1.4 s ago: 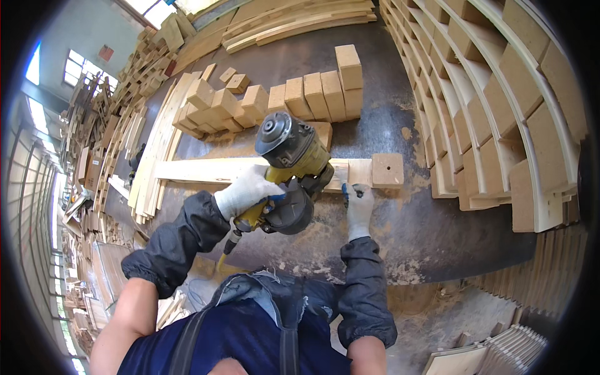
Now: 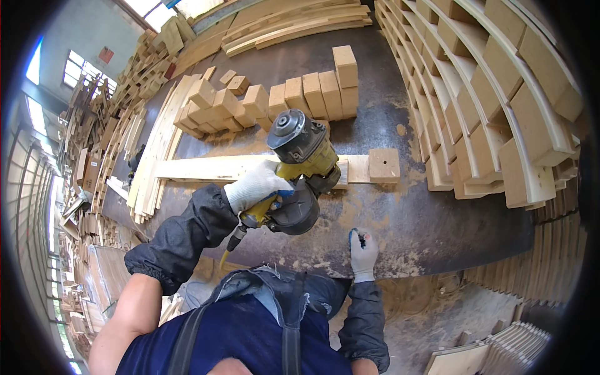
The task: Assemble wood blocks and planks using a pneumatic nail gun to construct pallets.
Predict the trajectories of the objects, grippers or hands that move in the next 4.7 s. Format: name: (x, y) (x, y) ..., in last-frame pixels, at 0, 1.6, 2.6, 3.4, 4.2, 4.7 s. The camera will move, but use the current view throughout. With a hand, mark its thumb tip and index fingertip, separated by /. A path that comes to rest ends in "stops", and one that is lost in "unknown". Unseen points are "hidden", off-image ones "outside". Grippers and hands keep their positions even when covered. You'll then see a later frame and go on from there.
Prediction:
yellow pneumatic coil nail gun: (298, 172) (187, 218) (190, 215) (196, 216) (184, 220) (184, 220)
plank with nailed-on blocks: (225, 168) (191, 186) (200, 183) (163, 156) (249, 157) (95, 314)
left hand: (291, 190)/(294, 179) (193, 216)/(198, 217) (193, 216)/(200, 217) (195, 220)/(199, 221) (292, 290)/(306, 210) (355, 297)/(369, 229)
right hand: (354, 234)/(354, 232) (295, 179)/(296, 162) (276, 182)/(263, 149) (278, 211)/(286, 166) (321, 286)/(354, 244) (337, 343)/(376, 346)

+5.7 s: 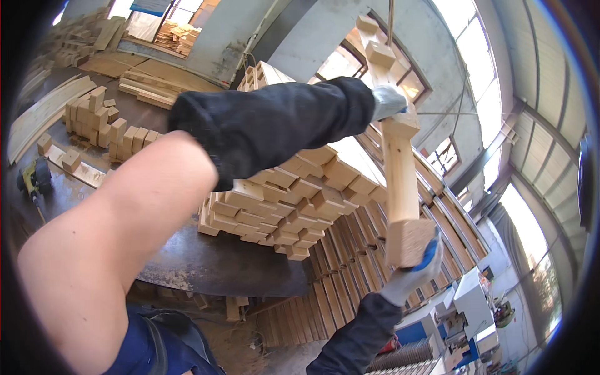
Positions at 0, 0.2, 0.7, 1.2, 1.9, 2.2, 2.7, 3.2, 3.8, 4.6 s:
plank with nailed-on blocks: (396, 136) (394, 152) (373, 154) (365, 145) (366, 145) (366, 145) (360, 139) (354, 136) stops
left hand: (399, 114)/(396, 114) (396, 149)/(393, 144) (319, 148)/(310, 130) (302, 134)/(295, 118) (303, 136)/(296, 120) (304, 134)/(298, 118) (304, 137)/(298, 121) (304, 135)/(297, 121) (284, 105)/(286, 111) (133, 268)/(138, 276)
right hand: (434, 242)/(433, 232) (440, 211)/(433, 204) (421, 202)/(417, 195) (402, 178)/(397, 171) (409, 184)/(399, 179) (411, 184)/(401, 177) (402, 174)/(400, 173) (402, 174)/(397, 170) (407, 185)/(404, 181) (224, 303)/(223, 300)

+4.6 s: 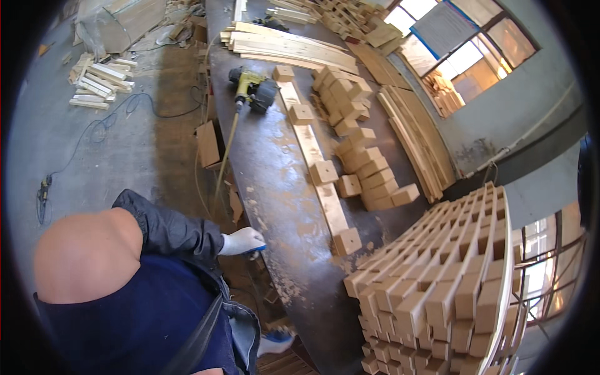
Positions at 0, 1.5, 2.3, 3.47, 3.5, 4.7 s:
yellow pneumatic coil nail gun: (252, 91) (249, 86) (243, 78) (236, 81) (236, 81) (244, 76)
left hand: (266, 246)/(263, 254) (243, 97)/(244, 105) (234, 87)/(233, 90) (227, 83)/(226, 89) (228, 83)/(226, 89) (304, 135)/(312, 128)
right hand: (290, 335)/(292, 331) (288, 177)/(289, 176) (288, 183)/(289, 183) (309, 148)/(319, 159) (306, 150)/(318, 160) (344, 199)/(356, 204)

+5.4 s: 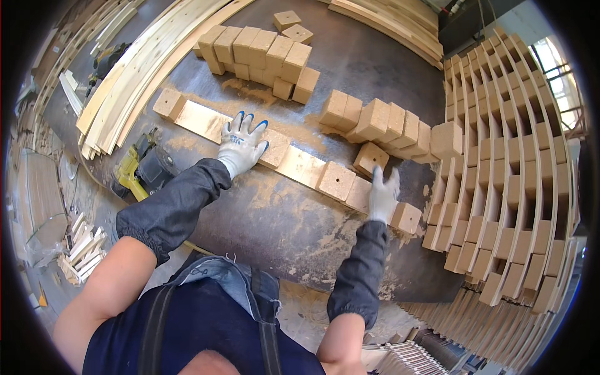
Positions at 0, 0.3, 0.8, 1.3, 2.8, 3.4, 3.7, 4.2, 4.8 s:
pressed-wood block with center hole: (370, 159) (378, 161) (388, 202) (383, 207) hidden hidden hidden hidden hidden
plain pressed-wood block: (373, 119) (373, 119) (373, 119) (373, 119) (378, 126) (287, 106) (211, 115) (210, 117) (209, 122)
left hand: (265, 145)/(264, 124) (265, 147)/(264, 126) (268, 146)/(266, 125) (265, 146)/(264, 125) (273, 147)/(269, 126) (177, 111)/(173, 101) (185, 116)/(182, 106) (167, 108)/(165, 101) (136, 109)/(130, 104)
right hand: (378, 171)/(395, 173) (373, 162)/(396, 163) (383, 208)/(403, 196) (368, 225)/(385, 198) (381, 163)/(390, 131) (294, 121)/(306, 86) (214, 128)/(224, 100) (210, 136)/(227, 100) (211, 139)/(222, 105)

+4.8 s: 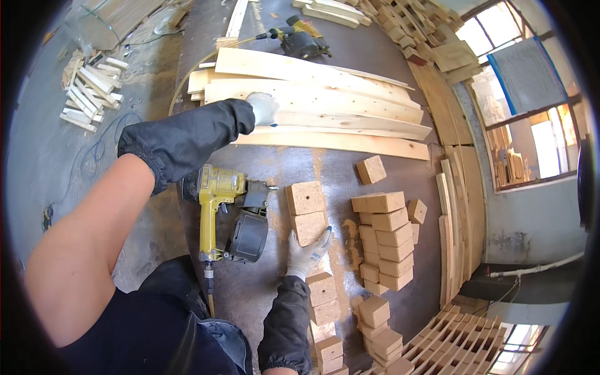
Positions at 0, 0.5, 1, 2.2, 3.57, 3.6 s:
long pale wooden plank: (319, 111) (322, 99) (296, 303) (330, 289) stops
left hand: (273, 121)/(272, 106) (264, 111)/(245, 102) (240, 270)/(246, 246) (220, 227)/(219, 229) (237, 208)/(231, 208) (242, 208)/(237, 208)
right hand: (293, 234)/(330, 229) (290, 225)/(335, 225) (321, 349)/(323, 335) (299, 230)/(335, 218) stops

